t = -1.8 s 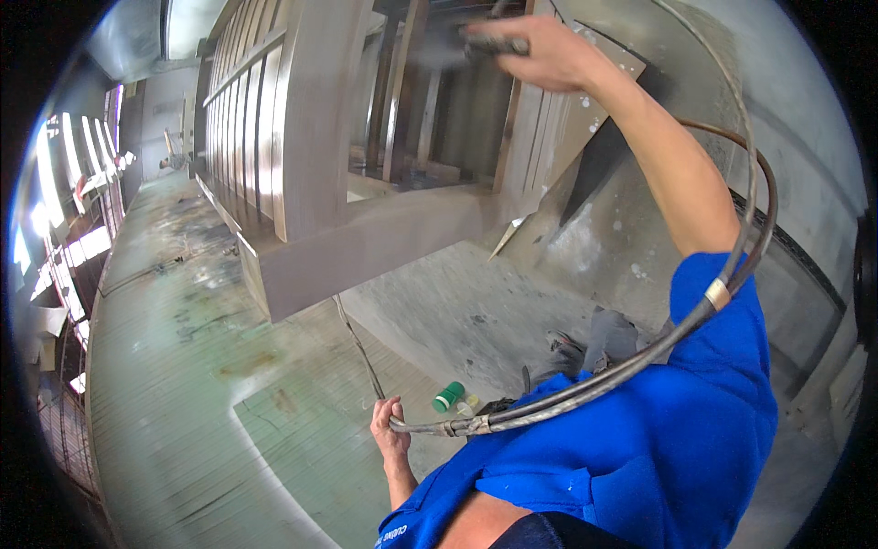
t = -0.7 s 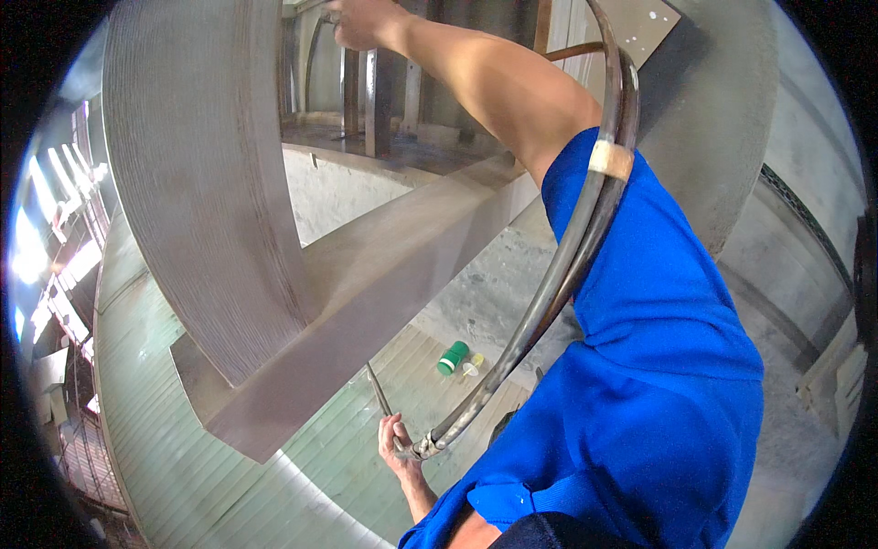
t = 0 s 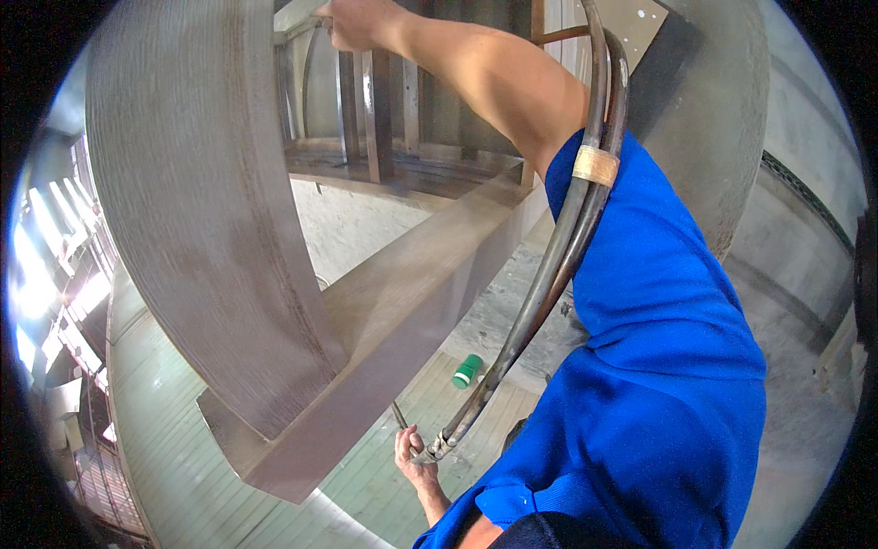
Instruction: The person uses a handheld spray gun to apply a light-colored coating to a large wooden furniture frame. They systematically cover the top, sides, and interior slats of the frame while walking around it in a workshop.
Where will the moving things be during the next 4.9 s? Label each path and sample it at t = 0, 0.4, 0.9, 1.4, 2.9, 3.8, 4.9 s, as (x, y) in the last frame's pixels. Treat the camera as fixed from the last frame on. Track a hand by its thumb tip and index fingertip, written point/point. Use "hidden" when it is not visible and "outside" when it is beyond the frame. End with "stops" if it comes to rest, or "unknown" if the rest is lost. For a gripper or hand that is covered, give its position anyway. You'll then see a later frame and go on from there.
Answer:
metal spray gun: (321, 21) (372, 32) (476, 73) outside (400, 403) (229, 271) (202, 230)
taped pair of spray hoses: (521, 336) (576, 418) (586, 452) (583, 416) (366, 446) (259, 301) (242, 287)
left hand: (414, 434)/(414, 429) (415, 435)/(416, 431) (415, 446)/(415, 441) (421, 446)/(420, 442) (319, 371)/(321, 367) (269, 264)/(270, 262) (273, 266)/(275, 264)
right hand: (338, 28)/(324, 21) outside (489, 96)/(446, 63) outside (391, 398)/(400, 386) (233, 268)/(232, 258) (205, 234)/(209, 230)

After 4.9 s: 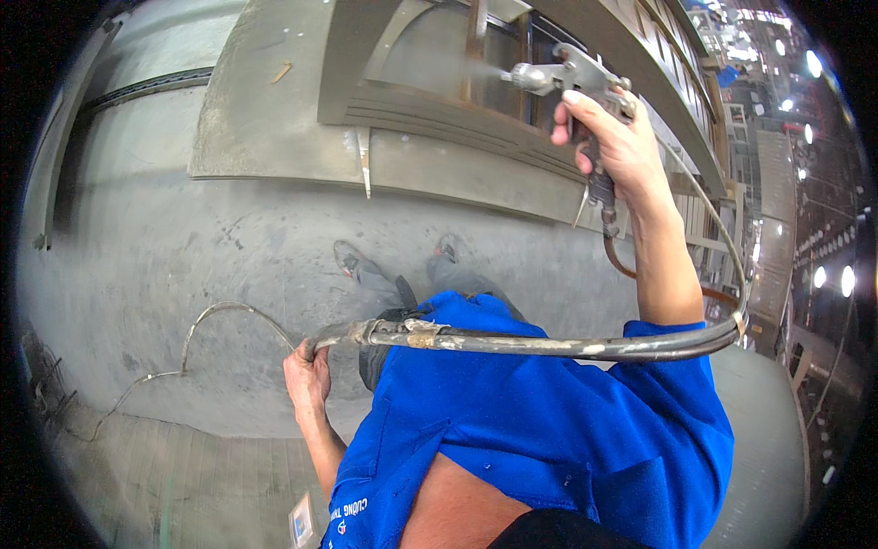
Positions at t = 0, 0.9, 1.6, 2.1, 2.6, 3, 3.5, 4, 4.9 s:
metal spray gun: (579, 80) (606, 95) (633, 98) (612, 144) (604, 102) (598, 98) (591, 92) (584, 87) (596, 76)
taped pair of spray hoses: (508, 343) (596, 320) (641, 276) (454, 306) (361, 127) (453, 89) (449, 79) (356, 111) (398, 74)
left hand: (323, 348)/(318, 343) (382, 372)/(381, 353) (511, 355)/(501, 357) (189, 276)/(185, 284) (133, 105)/(125, 111) (199, 73)/(184, 88) (208, 45)/(190, 57) (190, 46)/(171, 61) (194, 49)/(183, 62)
right hand: (569, 97)/(563, 97) (599, 98)/(594, 73) (623, 99)/(617, 91) (600, 136)/(606, 132) (600, 93)/(616, 100) (595, 61)/(594, 64) (605, 75)/(616, 81) (580, 84)/(593, 92) (584, 67)/(600, 79)

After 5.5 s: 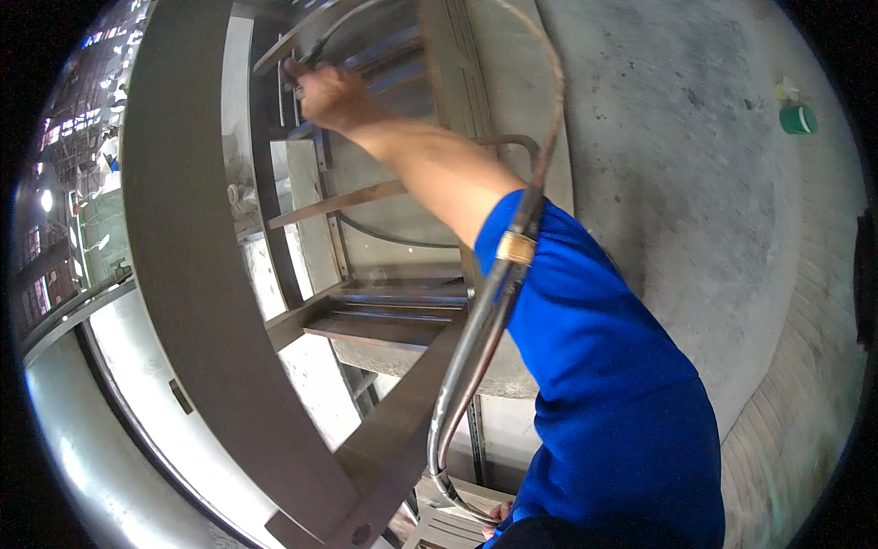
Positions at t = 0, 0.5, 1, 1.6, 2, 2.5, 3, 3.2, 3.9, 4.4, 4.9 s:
metal spray gun: (299, 74) (292, 136) (511, 200) (330, 455) (263, 392) (286, 433) (267, 443) (289, 465) outside outside hidden
taped pair of spray hoses: (473, 350) (503, 420) (510, 471) (399, 532) (347, 486) (334, 499) (342, 513) (358, 526) outside outside outside
left hand: (496, 497)/(501, 498) (498, 506)/(502, 507) (456, 497)/(459, 498) (382, 530)/(387, 529) (354, 508)/(359, 509) (335, 497)/(339, 498) (338, 502)/(341, 503) (342, 507)/(346, 508) (348, 517)/(349, 512) (487, 548)/(487, 536) (586, 504)/(578, 488)
right hand: (304, 94)/(290, 71) (294, 163)/(271, 121) (493, 233)/(522, 176) (331, 456)/(323, 451) (266, 397)/(255, 386) (285, 432)/(281, 432) (270, 447)/(261, 438) (290, 468)/(281, 457) outside unknown

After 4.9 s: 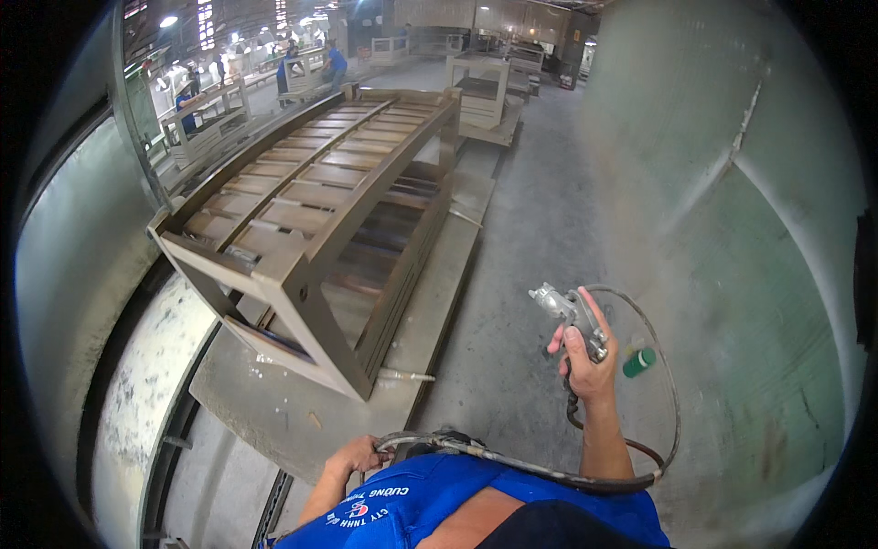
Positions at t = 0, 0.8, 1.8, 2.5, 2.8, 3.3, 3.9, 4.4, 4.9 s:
metal spray gun: (576, 318) (463, 71) (483, 89) (475, 112) (501, 81) (514, 87) (473, 87) (415, 67) (398, 72)
taped pair of spray hoses: (521, 464) (510, 167) (597, 215) (609, 229) (608, 196) (590, 184) (571, 184) (498, 152) (509, 163)
left hand: (391, 462)/(386, 459) (489, 280)/(489, 291) (595, 345)/(599, 357) (635, 353)/(634, 358) (614, 306)/(614, 315) (595, 288)/(592, 295) (582, 303)/(575, 306) (523, 251)/(513, 248) (527, 275)/(516, 272)
right hand: (570, 332)/(578, 296) (461, 73)/(459, 65) (482, 95)/(479, 95) (475, 106)/(465, 102) (502, 81)/(492, 79) (515, 88)/(509, 90) (473, 91)/(466, 84) (413, 70)/(411, 62) (396, 73)/(391, 69)

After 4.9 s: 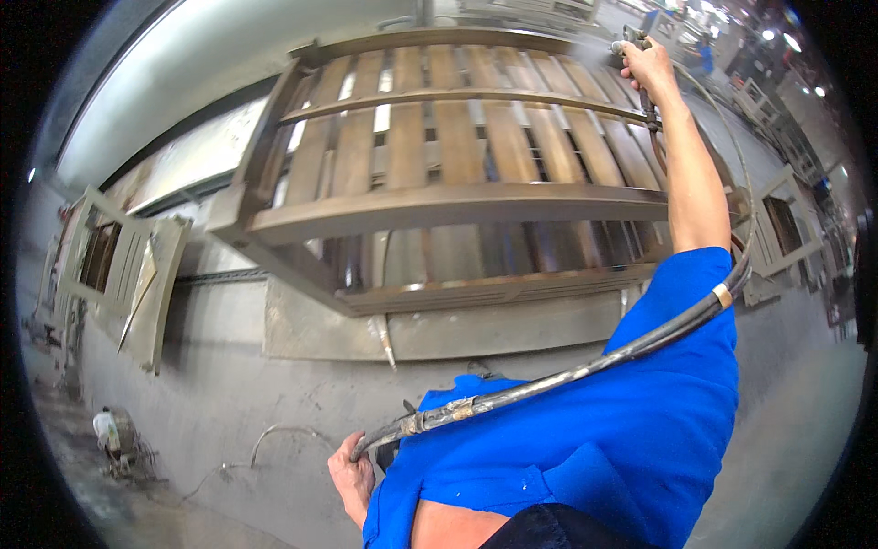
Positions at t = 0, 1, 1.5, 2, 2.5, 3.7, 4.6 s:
metal spray gun: (632, 47) (121, 270) (390, 469) (502, 480) (471, 493) (470, 275) (629, 305)
taped pair of spray hoses: (542, 386) (287, 548) (368, 543) outside (442, 548) (465, 493) (528, 469)
left hand: (362, 450)/(361, 435) (267, 509)/(263, 502) (278, 503)/(272, 487) outside/(366, 548) outside (305, 515)/(313, 516) (328, 510)/(323, 508)
right hand: (620, 42)/(628, 36) (120, 278)/(150, 279) (378, 485)/(385, 443) (498, 494)/(498, 465) (456, 504)/(464, 473) (467, 286)/(458, 261) (624, 309)/(631, 295)

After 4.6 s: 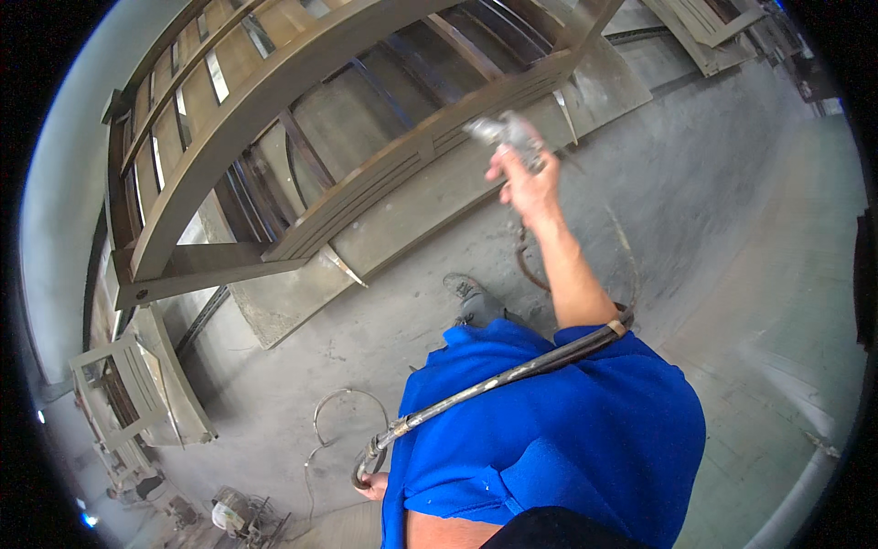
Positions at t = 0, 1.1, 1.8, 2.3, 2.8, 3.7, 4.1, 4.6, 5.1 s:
metal spray gun: (510, 137) (245, 345) (472, 86) (305, 477) (195, 505) (174, 432) (174, 427) (169, 459) (180, 471)
taped pair of spray hoses: (487, 384) (399, 517) (422, 458) (303, 535) outside (222, 465) (209, 452) (201, 475) (211, 481)
left hand: (357, 478)/(354, 478) (321, 507)/(325, 503) (310, 466)/(310, 462) (269, 509)/(271, 510) outside (219, 481)/(222, 476) (206, 477)/(209, 471) (206, 490)/(209, 484) (218, 483)/(220, 478)
right hand: (500, 148)/(509, 121) (243, 356)/(248, 340) (456, 103)/(471, 93) (290, 473)/(302, 451) (198, 513)/(188, 496) (178, 441)/(165, 419) (178, 440)/(169, 417) (171, 470)/(165, 450) (179, 477)/(177, 463)

